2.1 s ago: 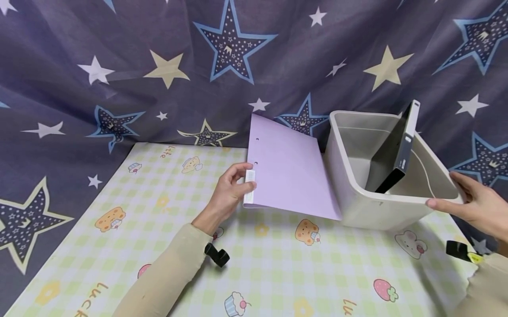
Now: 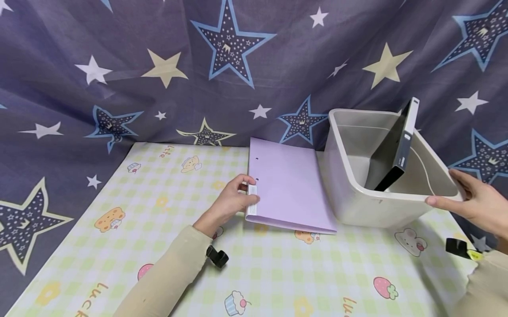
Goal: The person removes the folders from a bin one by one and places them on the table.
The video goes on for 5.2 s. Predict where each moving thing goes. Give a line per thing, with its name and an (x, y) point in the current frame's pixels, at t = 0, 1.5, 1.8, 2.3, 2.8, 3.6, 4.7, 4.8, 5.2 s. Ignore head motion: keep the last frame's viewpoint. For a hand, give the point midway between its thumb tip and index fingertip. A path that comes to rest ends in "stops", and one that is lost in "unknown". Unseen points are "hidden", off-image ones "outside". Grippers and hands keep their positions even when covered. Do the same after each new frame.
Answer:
left hand: (251, 191) (247, 200) (247, 201) (246, 202) (246, 203) (245, 203) (243, 200) stops

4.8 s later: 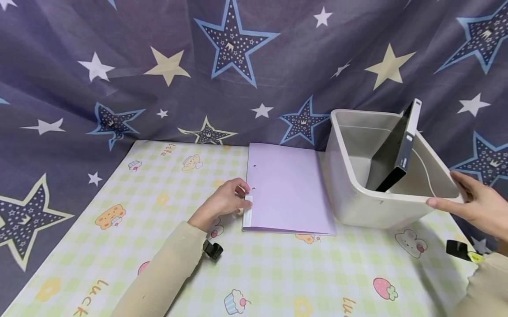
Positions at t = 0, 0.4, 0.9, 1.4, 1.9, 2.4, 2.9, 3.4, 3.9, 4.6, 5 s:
left hand: (244, 198) (245, 196) (248, 194) (253, 194) (261, 196) (271, 197) (283, 195) (293, 195) (304, 192) (323, 190) (330, 186)

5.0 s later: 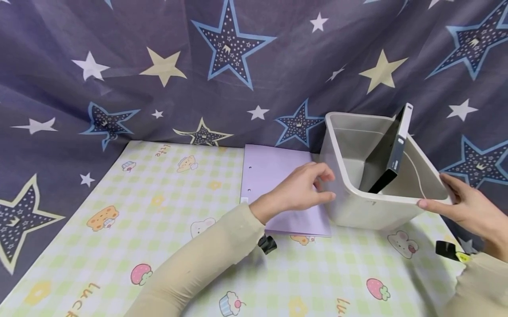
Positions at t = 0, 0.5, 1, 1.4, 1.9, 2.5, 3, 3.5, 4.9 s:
black folder: (387, 156) (387, 156) (387, 156) (387, 156) (387, 156) (387, 156) (388, 151) (377, 150) (367, 148)
left hand: (325, 188) (334, 180) (349, 174) (363, 173) (379, 170) (394, 173) (390, 171) (376, 166) (366, 150)

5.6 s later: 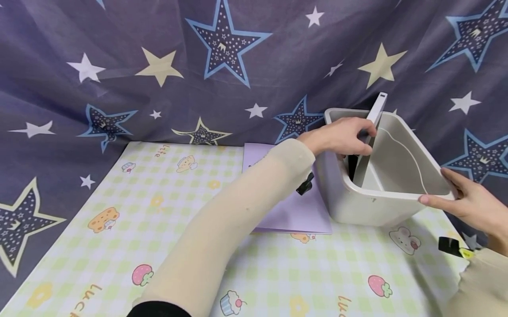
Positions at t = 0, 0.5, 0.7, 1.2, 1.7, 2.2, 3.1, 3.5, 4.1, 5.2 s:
black folder: (365, 145) (366, 145) (368, 146) (370, 143) (373, 142) (371, 137) (363, 136) (359, 137) (358, 137) (354, 136)
left hand: (364, 143) (363, 143) (363, 142) (367, 141) (366, 134) (352, 126) (329, 128) (322, 131) (326, 125) (316, 126)

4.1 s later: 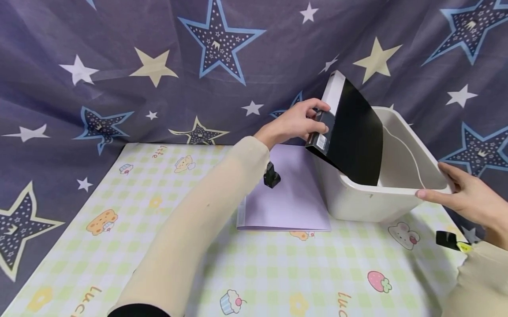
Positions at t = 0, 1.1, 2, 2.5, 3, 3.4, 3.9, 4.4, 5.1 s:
black folder: (352, 133) (348, 132) (347, 132) (344, 132) (340, 133) (336, 134) (330, 134) (324, 134) (316, 132)
left hand: (321, 121) (311, 123) (308, 122) (304, 125) (299, 128) (293, 129) (287, 132) (282, 132) (269, 132)

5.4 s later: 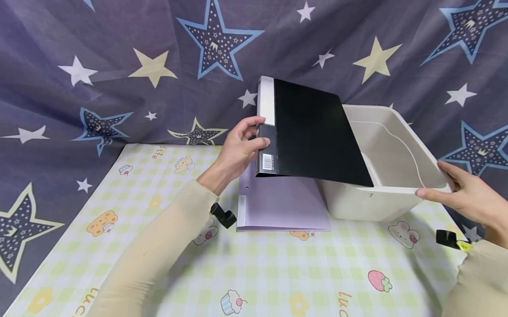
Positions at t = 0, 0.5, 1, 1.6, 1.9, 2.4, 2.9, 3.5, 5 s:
black folder: (310, 132) (300, 140) (292, 145) (282, 151) (274, 157) (261, 162) (249, 167) (234, 170) (207, 178)
left hand: (261, 132) (250, 140) (241, 148) (228, 155) (223, 159) (213, 167) (203, 171) (189, 176) (159, 181)

